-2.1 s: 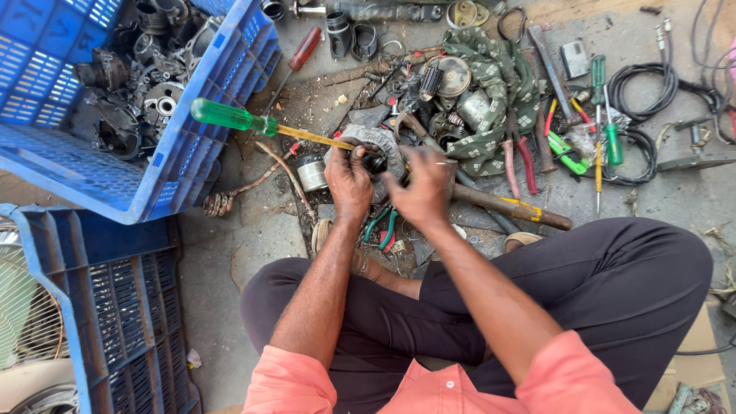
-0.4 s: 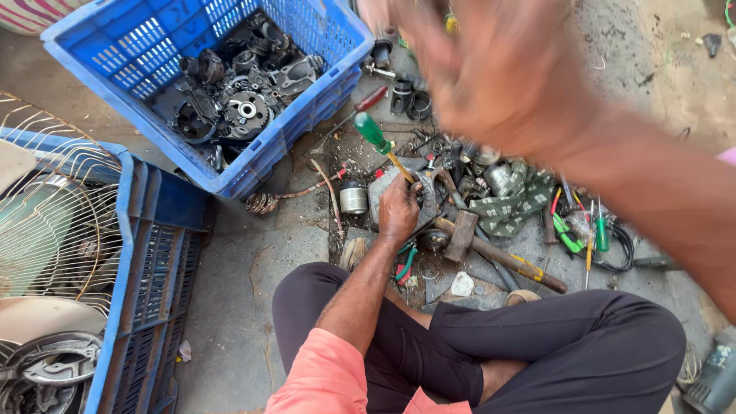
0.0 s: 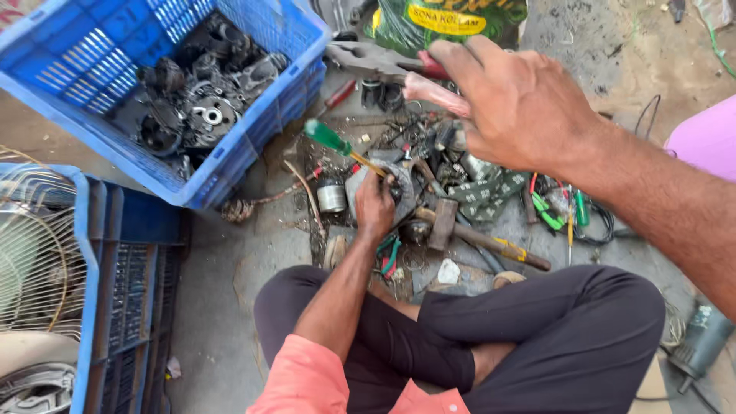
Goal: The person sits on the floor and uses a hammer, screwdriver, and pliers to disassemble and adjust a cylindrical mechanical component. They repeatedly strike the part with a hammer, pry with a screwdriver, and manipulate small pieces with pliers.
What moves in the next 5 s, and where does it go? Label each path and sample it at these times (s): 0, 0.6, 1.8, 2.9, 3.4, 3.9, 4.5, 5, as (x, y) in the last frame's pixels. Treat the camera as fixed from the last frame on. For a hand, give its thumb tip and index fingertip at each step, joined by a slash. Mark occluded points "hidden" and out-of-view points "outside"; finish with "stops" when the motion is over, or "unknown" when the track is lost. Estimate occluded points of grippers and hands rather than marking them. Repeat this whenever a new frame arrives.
long screwdriver with green handle and yellow shaft: (351, 154) (318, 119) (376, 98) (386, 122) (404, 123) (441, 137) (448, 130) (427, 112)
red-handled pliers: (408, 74) (471, 151) (491, 185) (487, 199) (485, 203) (488, 197) stops
small grey metal piston: (392, 190) (388, 184) (412, 174) (413, 164) (421, 171) (453, 207) (460, 213) (457, 203)
left hand: (387, 174)/(385, 168) (376, 165)/(376, 168) (413, 193)/(396, 160) (393, 167)/(408, 159) (399, 171)/(422, 166) (434, 210)/(433, 193) (444, 214)/(435, 206) (448, 216)/(442, 183)
right hand: (457, 106)/(439, 48) (495, 185)/(493, 146) (494, 215)/(510, 195) (488, 231)/(515, 205) (483, 222)/(505, 199) (450, 227)/(465, 179) (459, 225)/(476, 195) (447, 232)/(471, 197)

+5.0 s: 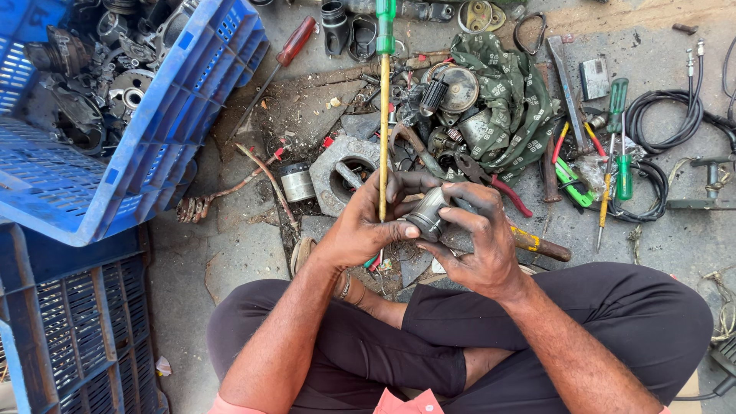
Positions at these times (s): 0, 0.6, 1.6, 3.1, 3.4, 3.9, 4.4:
long screwdriver with green handle and yellow shaft: (385, 86) (471, 129) (420, 229) (448, 248) (453, 245) (463, 244) (454, 254)
small grey metal piston: (430, 214) (415, 223) (326, 158) (283, 169) (274, 173) (271, 176) (264, 181)
left hand: (418, 232)/(412, 184) (407, 240)/(415, 205) (295, 137)/(330, 134) (319, 202)/(313, 152) (307, 211)/(305, 153) (305, 218)/(301, 154) (297, 221)/(293, 158)
right hand: (420, 246)/(445, 212) (465, 196)/(467, 173) (458, 284)/(448, 241) (509, 315)/(501, 277) (522, 318)/(514, 278) (543, 320)/(529, 276) (524, 320)/(519, 276)

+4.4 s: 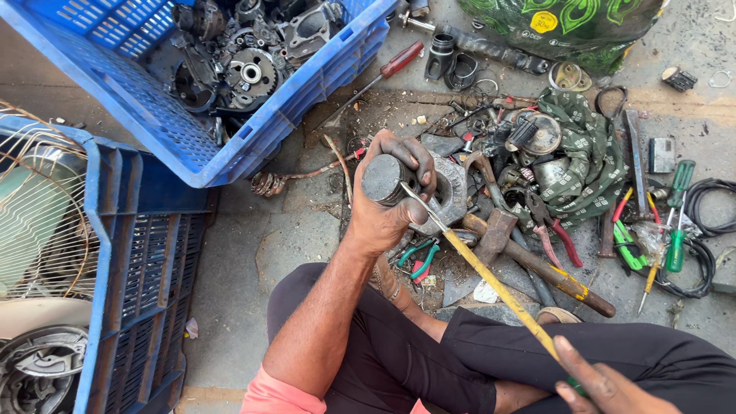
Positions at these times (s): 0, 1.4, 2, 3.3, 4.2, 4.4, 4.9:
long screwdriver with green handle and yellow shaft: (504, 293) (530, 198) (509, 210) (574, 256) (582, 201) stops
small grey metal piston: (388, 179) (418, 171) (427, 174) (421, 180) stops
left hand: (418, 220)/(410, 166) (446, 180)/(409, 152) (437, 190)/(415, 149) (422, 207)/(410, 180) (423, 205)/(411, 176) (423, 204)/(411, 176) (430, 210)/(419, 177)
right hand: (567, 374)/(570, 328) (536, 273)/(548, 259) (516, 272)/(528, 260) (617, 287)/(677, 298) (578, 253)/(600, 238) (585, 260)/(606, 240) (577, 257)/(603, 243)

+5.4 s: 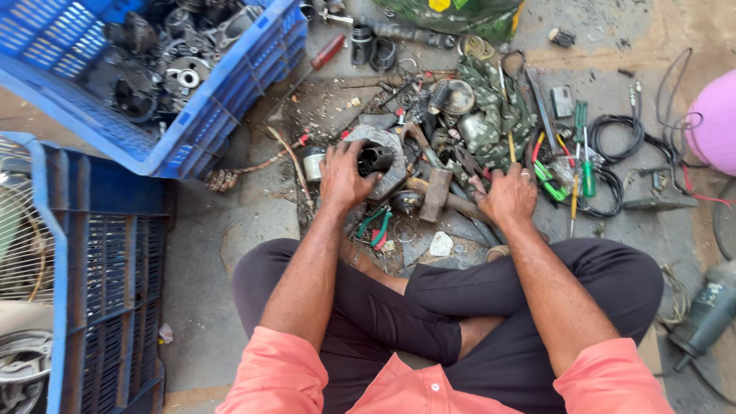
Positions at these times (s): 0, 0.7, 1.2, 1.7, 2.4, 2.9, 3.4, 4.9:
red-handled pliers: (474, 173) (386, 206) (341, 188) (332, 168) (329, 165) (336, 182) (363, 177) (340, 164)
small grey metal piston: (373, 158) (374, 155) (374, 155) (374, 155) (374, 155) (374, 155) (374, 155) (359, 134)
wooden-handled sledge hammer: (462, 206) (462, 206) (462, 206) (462, 206) (462, 206) (462, 206) (462, 206) (484, 192)
left hand: (379, 179)/(362, 142) (399, 200)/(384, 197) (334, 188)/(321, 179) (329, 189)/(336, 180) (339, 188)/(341, 179) (334, 199)/(331, 185) (352, 189)/(348, 180) (329, 188)/(323, 179)
right hand: (473, 194)/(498, 178) (379, 224)/(379, 198) (421, 229)/(417, 212) (432, 219)/(430, 207) (427, 222)/(426, 210) (424, 226)/(422, 214) (424, 226)/(423, 215) (508, 209)/(507, 188)

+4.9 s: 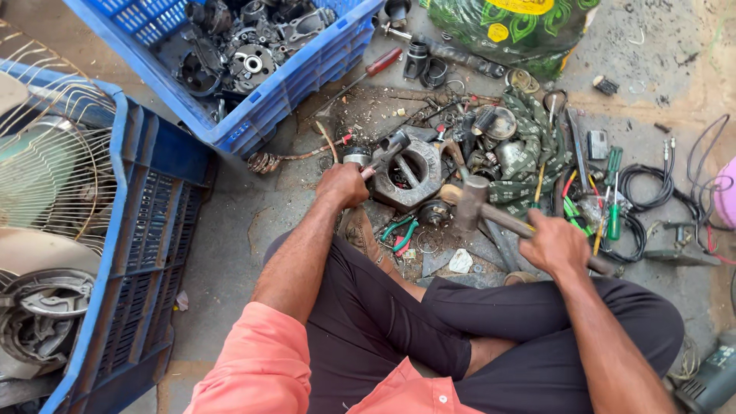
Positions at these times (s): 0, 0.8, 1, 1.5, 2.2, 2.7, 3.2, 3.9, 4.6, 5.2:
wooden-handled sledge hammer: (506, 221) (484, 163) (526, 99) (459, 115) (475, 90) (453, 118) (425, 159) (442, 159) (433, 127) (438, 151)
left hand: (360, 188)/(355, 179) (375, 169)/(360, 172) (370, 175)/(360, 172) (371, 175)/(358, 171) (364, 175)/(360, 172) (371, 164)/(361, 165) (369, 168)/(358, 169) (372, 167)/(362, 167) stops
right hand: (528, 240)/(530, 220) (467, 193)/(469, 196) (495, 143)/(484, 145) (459, 138)/(463, 155) (471, 128)/(473, 141) (456, 142)/(468, 155) (425, 163)/(446, 155) (441, 164)/(459, 174) (435, 150)/(445, 158) (437, 152)/(451, 156)

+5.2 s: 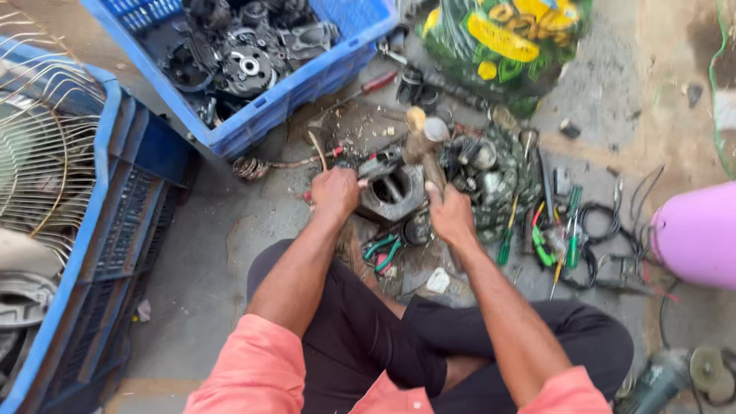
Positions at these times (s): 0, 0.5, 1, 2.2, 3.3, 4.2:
red-handled pliers: (369, 178) (376, 171) (378, 168) (376, 158) (383, 168) (379, 166)
small grey metal piston: (389, 159) (398, 149) (398, 149) hidden (402, 148) (400, 147)
wooden-handled sledge hammer: (434, 173) (558, 85) (550, 58) (456, 133) (638, 59) (482, 207)
right hand: (435, 173)/(444, 179) (517, 129)/(506, 135) (532, 102)/(515, 123) (460, 165)/(465, 175) (618, 78)/(586, 102) (465, 219)/(463, 231)

